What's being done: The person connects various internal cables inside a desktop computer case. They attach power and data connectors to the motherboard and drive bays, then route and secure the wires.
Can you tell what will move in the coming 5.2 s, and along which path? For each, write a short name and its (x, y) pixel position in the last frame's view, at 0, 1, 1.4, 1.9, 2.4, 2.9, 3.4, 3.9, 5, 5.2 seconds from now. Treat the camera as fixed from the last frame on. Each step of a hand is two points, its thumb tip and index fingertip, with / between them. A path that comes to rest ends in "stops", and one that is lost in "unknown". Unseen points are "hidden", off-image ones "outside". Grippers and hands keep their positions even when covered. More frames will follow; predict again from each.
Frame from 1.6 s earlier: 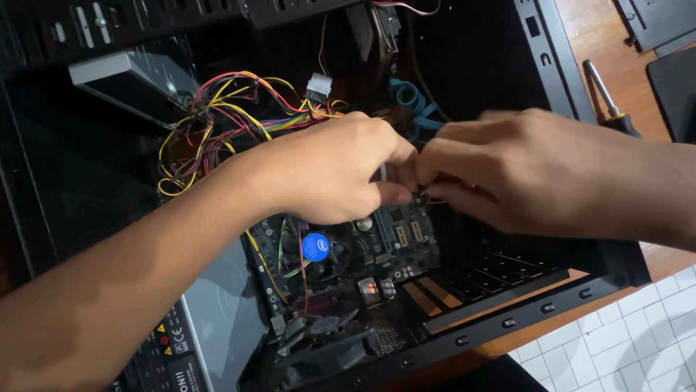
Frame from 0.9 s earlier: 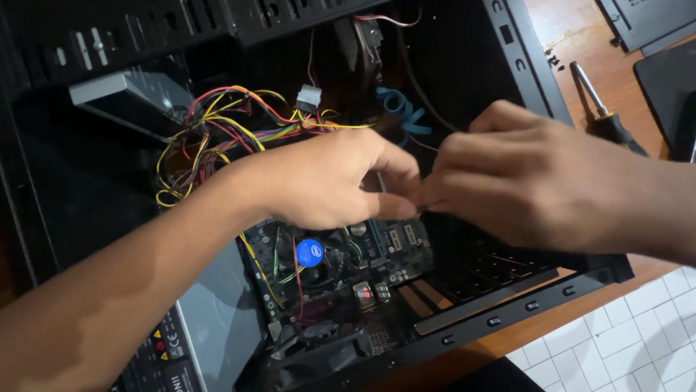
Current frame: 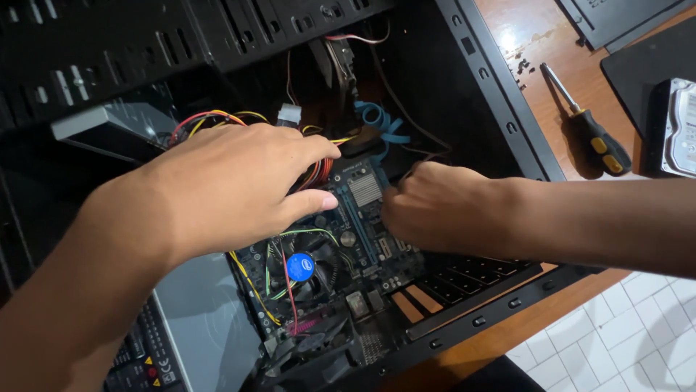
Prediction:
left hand: (329, 201)/(304, 191) (336, 212)/(321, 190) (337, 215)/(323, 190) (338, 215)/(320, 195) (337, 216)/(319, 194) (335, 219)/(323, 194) (336, 218)/(322, 193) (337, 218)/(323, 196) (340, 216)/(334, 185) (341, 216)/(332, 188)
right hand: (406, 222)/(411, 212) (401, 212)/(405, 205) (401, 210)/(405, 201) (396, 213)/(408, 211) (390, 209)/(394, 207) (385, 207)/(398, 205) (377, 188)/(403, 200) (378, 188)/(400, 206) (375, 212)/(392, 211) (382, 209)/(391, 206)

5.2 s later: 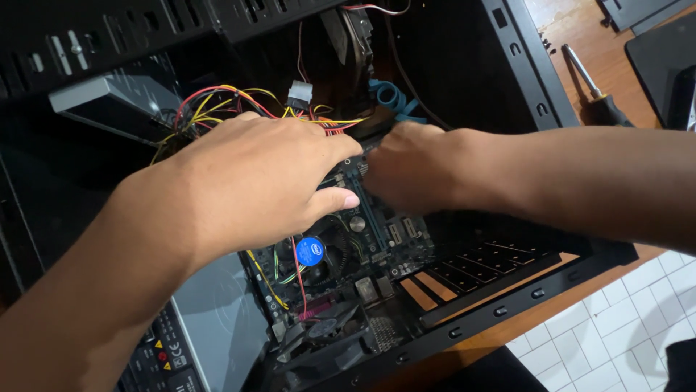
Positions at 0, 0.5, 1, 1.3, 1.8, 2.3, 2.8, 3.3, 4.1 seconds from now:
right hand: (390, 192)/(399, 190) (388, 197)/(403, 194) (392, 203)/(411, 196) (399, 206)/(399, 202) (397, 208)/(400, 202) (398, 205)/(415, 202) (400, 195)/(418, 197) (396, 199)/(412, 204) (401, 200)/(405, 199)

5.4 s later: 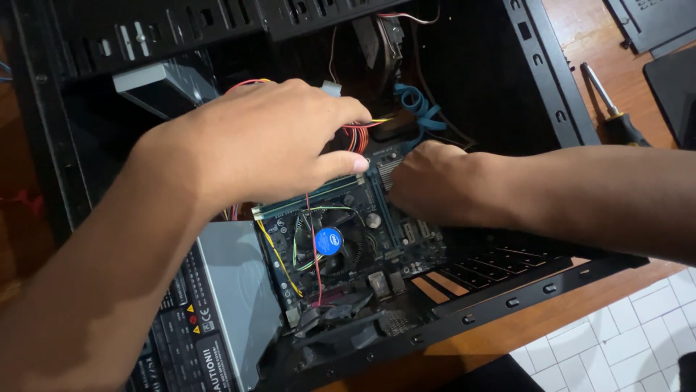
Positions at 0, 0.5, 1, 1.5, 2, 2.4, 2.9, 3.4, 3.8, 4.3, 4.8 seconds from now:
thin front-panel wires: (462, 143) (457, 162) (452, 182) stops
multicolored power cable bundle with black connector: (299, 118) (297, 132) (287, 136) (297, 134) (296, 129) (287, 126) (288, 140) (286, 144) (276, 139) (287, 149) (277, 145)
white Molex connector with thin lead: (331, 89) (328, 88) (326, 87) hidden hidden hidden (350, 116) (351, 114) (351, 113) (351, 111) (356, 102)
left hand: (361, 163)/(344, 154) (333, 144)/(322, 130) (325, 129)/(301, 109) (324, 127)/(290, 141) (366, 104)/(336, 58) (366, 106)/(334, 89) (340, 131)/(370, 133) (341, 137)/(356, 144) (374, 164)/(394, 162) (351, 129)/(357, 125) (338, 130)/(347, 122)
right hand: (412, 200)/(419, 203) (402, 178)/(421, 176) (453, 108)/(436, 94) (473, 77)/(461, 69) outside (452, 62)/(427, 4) (445, 78)/(456, 89) (441, 70)/(454, 84) (448, 117)/(476, 126) (442, 76)/(455, 89) (403, 98)/(395, 68)

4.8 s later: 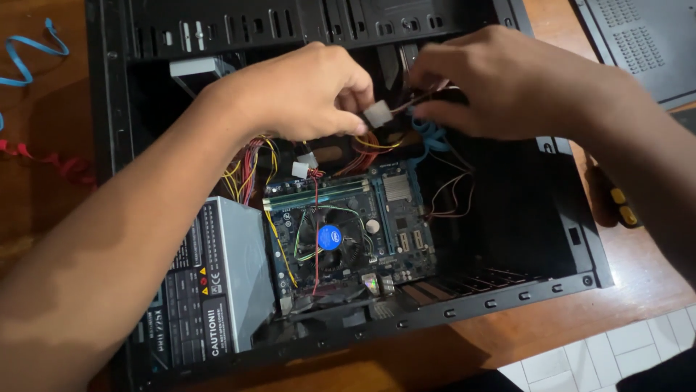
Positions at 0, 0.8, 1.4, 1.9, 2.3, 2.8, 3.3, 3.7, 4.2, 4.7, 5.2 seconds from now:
multicolored power cable bundle with black connector: (307, 138) (311, 140) (317, 144) (312, 144) (314, 140) (330, 139) (321, 134) (326, 135) (323, 135) (322, 134) (315, 137)
left hand: (361, 132)/(369, 128) (367, 129)/(358, 128) (357, 135)/(350, 126) (351, 131)/(347, 124) (352, 135)/(345, 133) (361, 138)/(355, 136) (350, 113)/(334, 107) (352, 110)/(337, 104) (349, 107)/(334, 99) (347, 102)/(335, 93) (350, 99)/(340, 89)
right hand: (420, 113)/(416, 88) (392, 122)/(420, 141) (450, 99)/(427, 89) (447, 126)/(456, 132) (435, 129)/(443, 129) (403, 149)/(412, 131) (431, 149)/(442, 116) (404, 170)/(414, 179) (403, 163)/(402, 168) (410, 154)/(410, 161) (406, 153)/(400, 157)

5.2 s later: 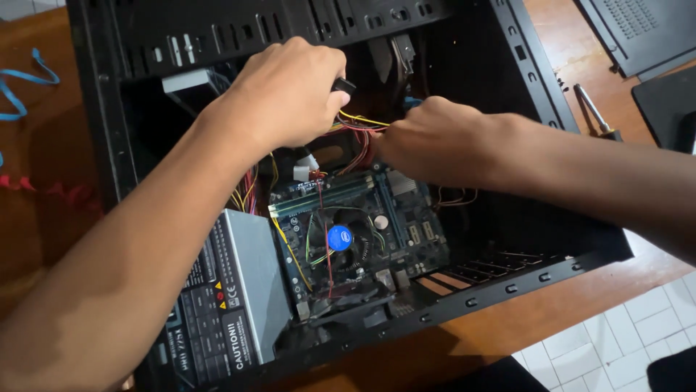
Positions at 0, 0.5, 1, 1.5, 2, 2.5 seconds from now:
multicolored power cable bundle with black connector: (310, 137) (314, 141) (321, 136) stops
white Molex connector with thin lead: hidden (431, 60) (465, 27) (428, 101) (423, 96) (419, 94)
left hand: (341, 94)/(330, 85) (383, 109)/(380, 105) (388, 115)/(388, 102) (397, 124)/(405, 112) (402, 110)/(409, 104) (402, 111)/(408, 104)
right hand: (404, 144)/(398, 148) (453, 49)/(415, 53) (489, 39)/(477, 23) (441, 113)/(433, 95) (430, 100)/(423, 87) (426, 101)/(420, 87)

